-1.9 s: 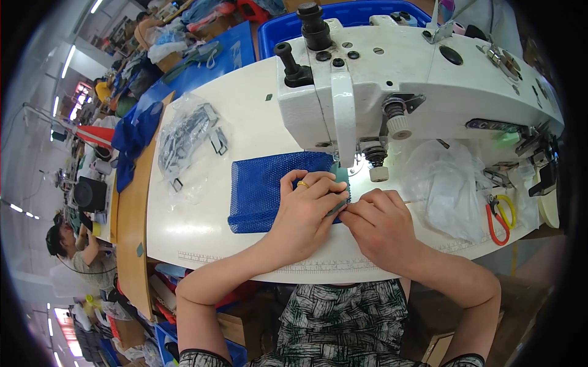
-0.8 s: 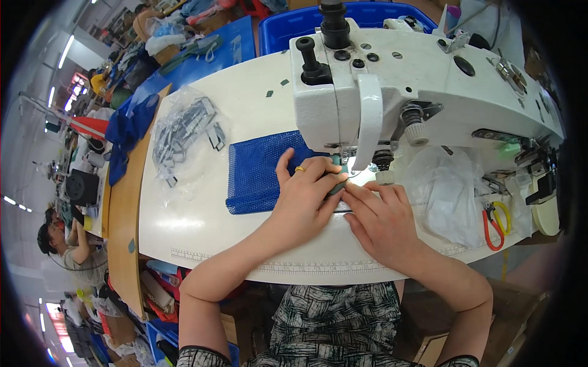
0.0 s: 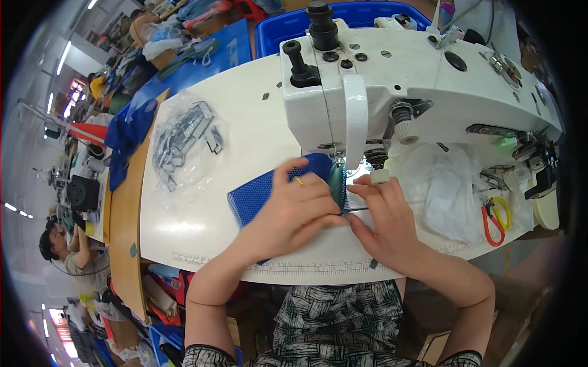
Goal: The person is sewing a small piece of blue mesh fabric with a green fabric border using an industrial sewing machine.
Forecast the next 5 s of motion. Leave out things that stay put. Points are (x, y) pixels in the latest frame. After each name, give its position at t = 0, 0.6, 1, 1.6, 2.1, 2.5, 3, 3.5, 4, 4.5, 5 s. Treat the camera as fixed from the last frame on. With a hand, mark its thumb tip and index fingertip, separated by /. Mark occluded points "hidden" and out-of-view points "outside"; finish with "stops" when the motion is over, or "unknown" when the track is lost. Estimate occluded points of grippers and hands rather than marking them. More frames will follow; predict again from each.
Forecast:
blue mesh pouch with green border: (270, 195) (269, 193) (276, 191) (271, 193) (270, 190) (272, 187) (271, 193) (270, 194) (270, 178) (267, 172) (266, 164)
left hand: (336, 222)/(331, 215) (326, 221)/(338, 197) (321, 227)/(330, 222) (344, 223)/(338, 196) (345, 219)/(337, 191) (341, 224)/(332, 209) (334, 196)/(340, 183) (333, 206)/(341, 196) (331, 188)/(338, 174) (329, 183)/(332, 177) (327, 173)/(330, 166)
right hand: (355, 219)/(356, 191) (351, 226)/(354, 211) (350, 228)/(349, 214) (347, 228)/(346, 216) (348, 226)/(348, 214) (347, 222)/(348, 204) (350, 221)/(343, 210) (354, 223)/(343, 213) (357, 213)/(343, 194) stops

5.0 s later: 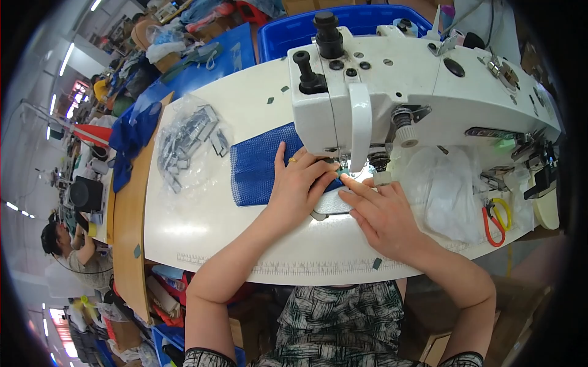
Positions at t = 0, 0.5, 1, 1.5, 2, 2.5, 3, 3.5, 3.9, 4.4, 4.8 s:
blue mesh pouch with green border: (271, 168) (264, 183) (258, 201) (266, 201) (284, 192) (288, 201) (291, 225) (300, 211) (282, 195) (291, 187) (283, 199)
left hand: (331, 176)/(333, 170) (313, 194)/(306, 173) (288, 240)/(299, 209) (272, 229)/(278, 212) (272, 234)/(276, 209) (275, 210)/(270, 219) (294, 223)/(288, 218) (296, 211)/(298, 209) (336, 206)/(320, 188) (306, 195)/(306, 195) (307, 204)/(301, 198)
right hand: (359, 216)/(346, 194) (349, 236)/(332, 225) (322, 214)/(310, 190) (307, 224)/(297, 210) (310, 208)/(321, 208) (311, 206)/(320, 200) (321, 219)/(321, 211) (314, 221)/(323, 210) (353, 198)/(344, 193) (344, 179)/(337, 179) (325, 193)/(315, 190)

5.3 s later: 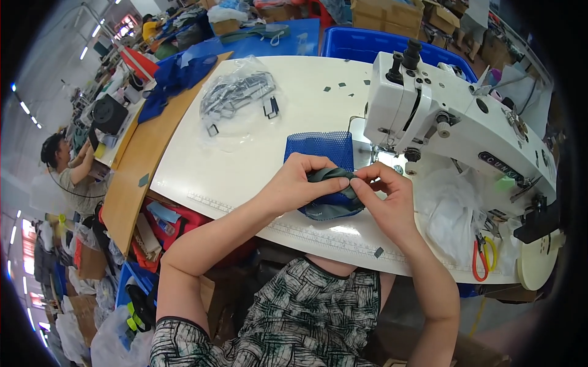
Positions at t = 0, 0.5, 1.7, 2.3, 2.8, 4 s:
blue mesh pouch with green border: (323, 172) (324, 174) (332, 171) (309, 193) (309, 192) (263, 194)
left hand: (345, 186)/(340, 185) (341, 180)/(344, 183) (353, 194)/(347, 186) (343, 209)/(356, 186) (347, 197)/(349, 182) (289, 168)/(299, 159)
right hand: (353, 184)/(353, 179) (359, 188)/(354, 178) (378, 183)/(377, 177) (362, 198)/(358, 188) (363, 194)/(355, 184) (294, 215)/(292, 192)

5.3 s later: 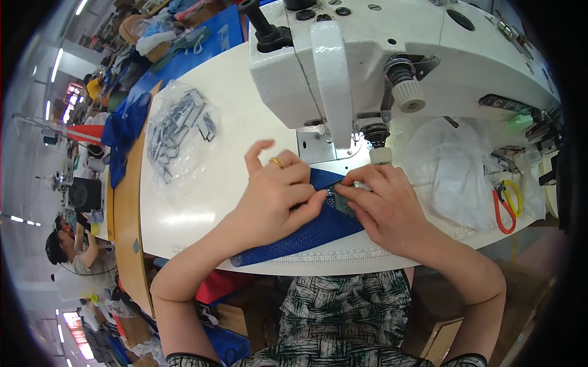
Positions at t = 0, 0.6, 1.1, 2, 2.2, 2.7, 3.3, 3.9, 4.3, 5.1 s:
blue mesh pouch with green border: (305, 231) (303, 227) (298, 223) (298, 226) (301, 225) (296, 203) (303, 195) (291, 183) (292, 181) (286, 171)
left hand: (317, 201)/(313, 202) (315, 196)/(331, 184) (328, 192)/(332, 179) (324, 183)/(327, 177) (322, 183)/(327, 177) (326, 156)/(321, 138) (308, 168)/(324, 153) (314, 188)/(335, 163) (318, 188)/(336, 158) (321, 183)/(344, 157)
right hand: (359, 209)/(347, 190) (365, 223)/(343, 214) (366, 218)/(343, 203) (362, 217)/(340, 195) (363, 217)/(340, 194) (370, 196)/(345, 174) (369, 190)/(348, 164) (369, 194)/(344, 165) (374, 195)/(352, 173) (369, 196)/(354, 167)

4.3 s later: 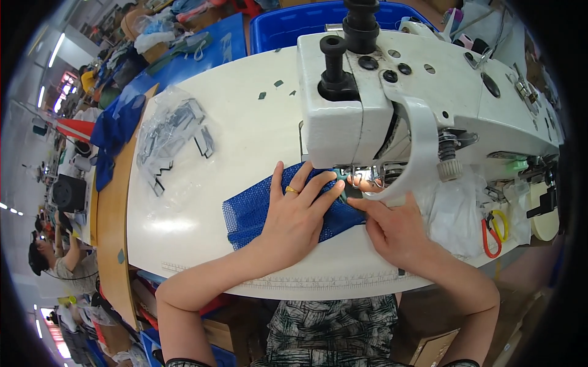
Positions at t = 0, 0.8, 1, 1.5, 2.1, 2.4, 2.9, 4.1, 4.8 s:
blue mesh pouch with green border: (292, 206) (286, 197) (287, 195) (284, 192) (283, 190) (280, 189) (269, 190) (265, 189) (271, 193)
left hand: (316, 215)/(337, 187) (319, 210)/(345, 186) (318, 210)/(343, 187) (317, 206)/(341, 185) (316, 203)/(339, 186) (316, 199)/(333, 187) (331, 220)/(330, 218) (324, 204)/(320, 206) (333, 184)/(329, 183)
right hand: (371, 223)/(352, 203) (366, 225)/(355, 196) (368, 224)/(357, 197) (362, 223)/(358, 194) (363, 224)/(356, 199) (364, 222)/(358, 200) (360, 227)/(351, 214) (357, 222)/(355, 211) (354, 223)/(353, 217)

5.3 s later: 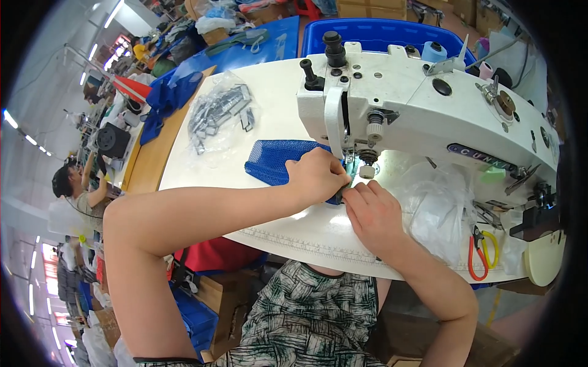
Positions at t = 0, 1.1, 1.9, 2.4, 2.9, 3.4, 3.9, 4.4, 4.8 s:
blue mesh pouch with green border: (288, 165) (292, 168) (288, 172) (296, 181) (294, 176) stops
left hand: (346, 184)/(336, 182) (350, 181)/(340, 188) (341, 181)/(340, 180) (342, 196)/(349, 183) (336, 197)/(341, 185) (331, 181)/(337, 179) (337, 190)/(345, 177) (337, 191)/(346, 180) (337, 184)/(344, 177)
right hand: (351, 206)/(350, 199) (359, 202)/(360, 188) (364, 206)/(354, 188) (367, 198)/(364, 177) (371, 209)/(355, 180) (367, 206)/(351, 180) (368, 208)/(360, 185) stops

